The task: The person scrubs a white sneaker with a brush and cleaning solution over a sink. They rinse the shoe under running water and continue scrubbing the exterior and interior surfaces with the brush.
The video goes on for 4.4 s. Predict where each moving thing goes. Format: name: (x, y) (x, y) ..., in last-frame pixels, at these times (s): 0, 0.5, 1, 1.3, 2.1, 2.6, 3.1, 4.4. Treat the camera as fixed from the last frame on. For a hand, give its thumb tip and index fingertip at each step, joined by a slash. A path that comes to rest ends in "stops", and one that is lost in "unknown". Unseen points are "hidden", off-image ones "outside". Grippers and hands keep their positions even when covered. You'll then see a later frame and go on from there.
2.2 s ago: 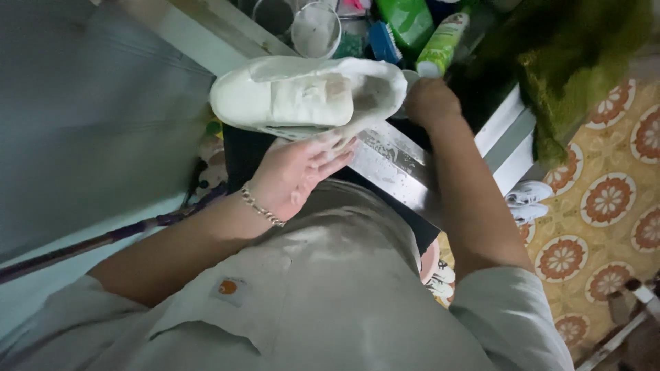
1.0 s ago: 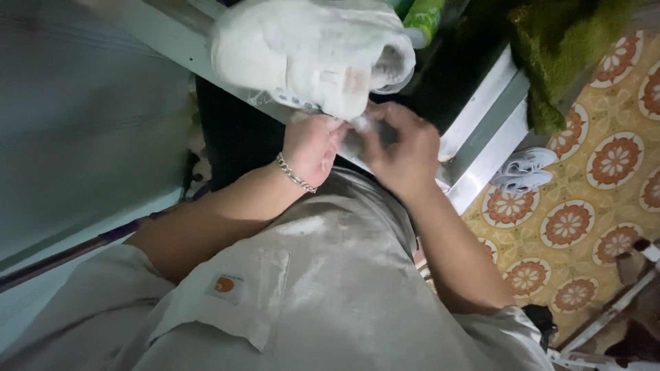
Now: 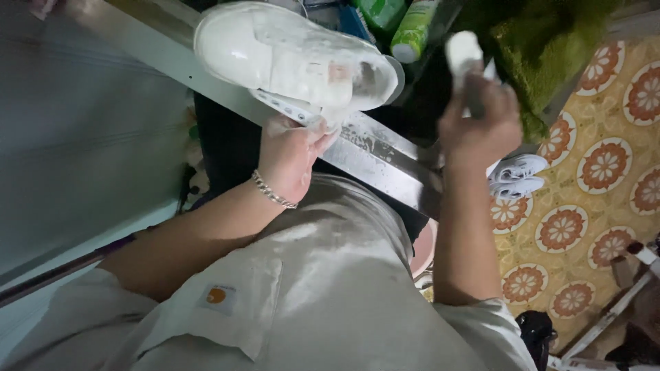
white sneaker: (299, 62) (295, 63) (232, 78) (229, 80) (216, 93) (208, 78) (208, 72) (209, 68)
white scrub brush: (466, 64) (389, 55) (309, 23) outside (323, 48) (320, 16) hidden hidden
thin blue paintbrush: hidden hidden hidden hidden hidden outside hidden (372, 2)
left hand: (331, 123)/(324, 94) (318, 123)/(323, 100) (240, 135)/(154, 63) (211, 123)/(163, 57) (205, 134)/(155, 55) (200, 122)/(149, 50) (202, 120)/(142, 47) (203, 128)/(145, 55)
right hand: (460, 86)/(461, 83) (401, 82)/(388, 79) (313, 66)/(308, 46) (341, 6)/(335, 8) (310, 22)/(318, 13) (354, 66)/(356, 73) (320, 65)/(329, 69) (380, 86)/(381, 58)

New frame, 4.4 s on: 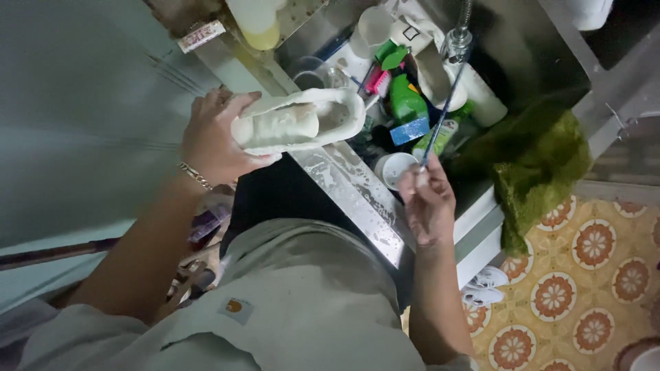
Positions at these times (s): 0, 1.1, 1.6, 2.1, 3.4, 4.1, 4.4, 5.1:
white sneaker: (297, 121) (293, 121) (292, 118) (282, 102) stops
thin blue paintbrush: (440, 122) outside outside (415, 82) hidden (412, 80) (412, 83) (397, 40)
left hand: (271, 161)/(257, 97) (273, 160)/(250, 104) (270, 150)/(251, 107) (266, 148)/(228, 100) (265, 148)/(235, 101) stops
right hand: (417, 174)/(423, 155) outside outside (439, 91)/(450, 96) outside (423, 90)/(435, 94) (428, 94)/(439, 98) (403, 45)/(415, 45)

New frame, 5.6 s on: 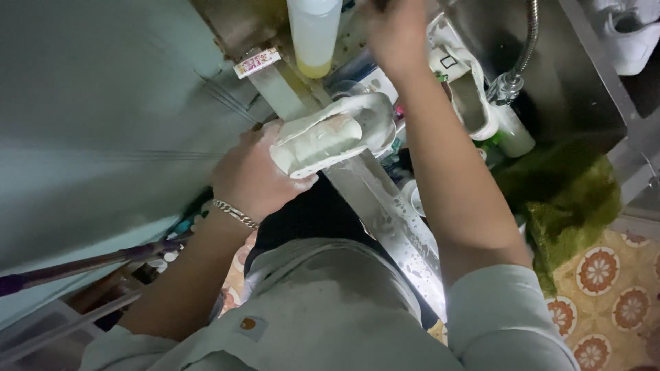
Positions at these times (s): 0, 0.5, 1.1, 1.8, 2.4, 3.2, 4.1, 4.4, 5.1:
white sneaker: (330, 136) (328, 133) (329, 131) (347, 126) (427, 56) (420, 47) (444, 48) (409, 60) (409, 60)
white sneaker with black tongue label: (466, 88) (466, 88) (466, 88) (466, 88) (467, 101) (563, 107) (507, 109) (501, 108) (505, 103)
thin blue paintbrush: (482, 113) (486, 120) (473, 141) (466, 173) hidden hidden hidden hidden hidden
left hand: (315, 176)/(282, 129) (315, 179)/(282, 129) (316, 178)/(282, 132) (342, 171)/(315, 128) (422, 90)/(387, 54) (406, 83)/(399, 35) (453, 44)/(442, 10) (463, 90)/(473, 58) (471, 98)/(476, 107)
right hand: outside (492, 115)/(506, 124) (473, 137)/(483, 144) (452, 161)/(452, 166) (469, 136)/(470, 120) (480, 162)/(494, 169) (454, 164)/(466, 163) (448, 159)/(462, 158) (446, 156)/(463, 158)

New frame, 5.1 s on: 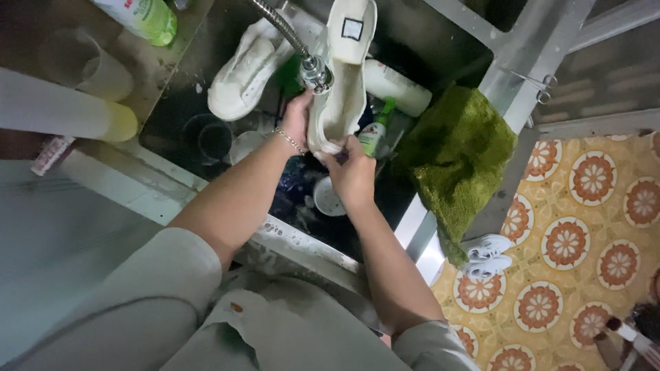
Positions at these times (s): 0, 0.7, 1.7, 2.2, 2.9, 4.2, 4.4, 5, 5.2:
white sneaker with black tongue label: (340, 82) (343, 90) (287, 109) (269, 125) (245, 108) (228, 99) (239, 95) (303, 123) (310, 131)
black scrub brush: hidden hidden hidden hidden hidden (298, 147) (331, 174) (349, 198) (355, 206)
left hand: (320, 86)/(336, 91) (338, 92)/(348, 91) (281, 109)/(279, 116) (238, 108)/(264, 117) (203, 102)/(235, 106) (175, 100)/(213, 97) (183, 106)/(211, 95) (266, 142)/(279, 135) (277, 143)/(284, 139)
right hand: (318, 154)/(338, 149) (355, 134)/(362, 123) (326, 98)/(315, 92) (315, 150)/(318, 150) (300, 94)/(315, 86) (267, 144)/(265, 113) (317, 187)/(333, 184) (347, 204)/(352, 196) (362, 222)/(361, 202)

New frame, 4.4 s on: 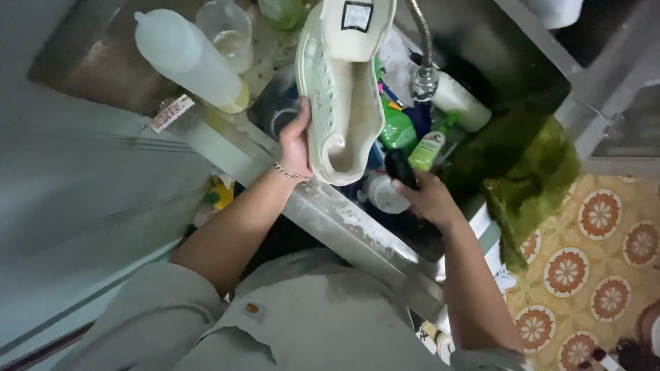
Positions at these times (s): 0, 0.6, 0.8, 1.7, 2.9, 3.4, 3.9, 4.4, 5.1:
white sneaker with black tongue label: (342, 91) (398, 132) (408, 141) (408, 152) (401, 143) (407, 155) (404, 156) (399, 148) (393, 155)
black scrub brush: (403, 175) (414, 200) (418, 208) (431, 192) (400, 189) (416, 182) (410, 179) (398, 189) (398, 197)
left hand: (307, 94)/(328, 87) (374, 138)/(381, 133) (391, 141)/(391, 138) (393, 132)/(395, 118) (379, 118)/(403, 118) (397, 131)/(418, 140) (397, 131)/(416, 152) (389, 123)/(388, 108) (387, 126)/(395, 118)
right hand: (392, 185)/(400, 185) (398, 205)/(401, 199) (425, 224)/(423, 205) (429, 200)/(427, 201) (402, 227)/(403, 200) (438, 170)/(430, 162) (432, 189)/(416, 172) (405, 208)/(402, 212) (414, 221)/(404, 210)

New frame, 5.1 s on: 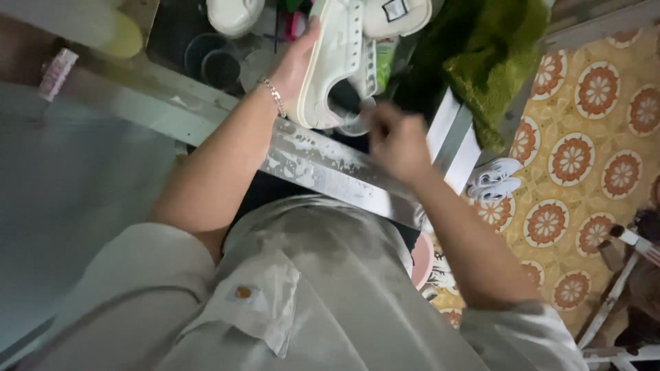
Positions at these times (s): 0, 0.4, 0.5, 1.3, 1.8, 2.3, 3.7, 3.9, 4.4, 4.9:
white sneaker with black tongue label: (340, 60) (340, 65) (341, 66) (343, 74) (341, 71) (341, 72) (315, 57) (322, 62) (327, 65) (326, 69)
black scrub brush: (351, 101) (375, 79) (365, 95) (368, 74) (352, 82) (358, 76) (379, 81) (342, 91) (354, 85) (371, 71)
left hand: (316, 20)/(334, 18) (327, 24)/(357, 29) (330, 27)/(357, 31) (334, 29)/(354, 43) (335, 29)/(356, 43) (333, 27)/(353, 44) (281, 26)/(306, 26) (289, 24)/(302, 40) (306, 19)/(317, 35) (308, 26)/(325, 32)
right hand: (375, 123)/(362, 115) (391, 102)/(386, 90) (381, 113)/(377, 117) (400, 59)/(393, 57) (378, 60)/(384, 65) (387, 55)/(383, 62) (416, 113)/(406, 93) (372, 89)/(355, 103) (385, 97)/(370, 93) (385, 84)/(388, 78)

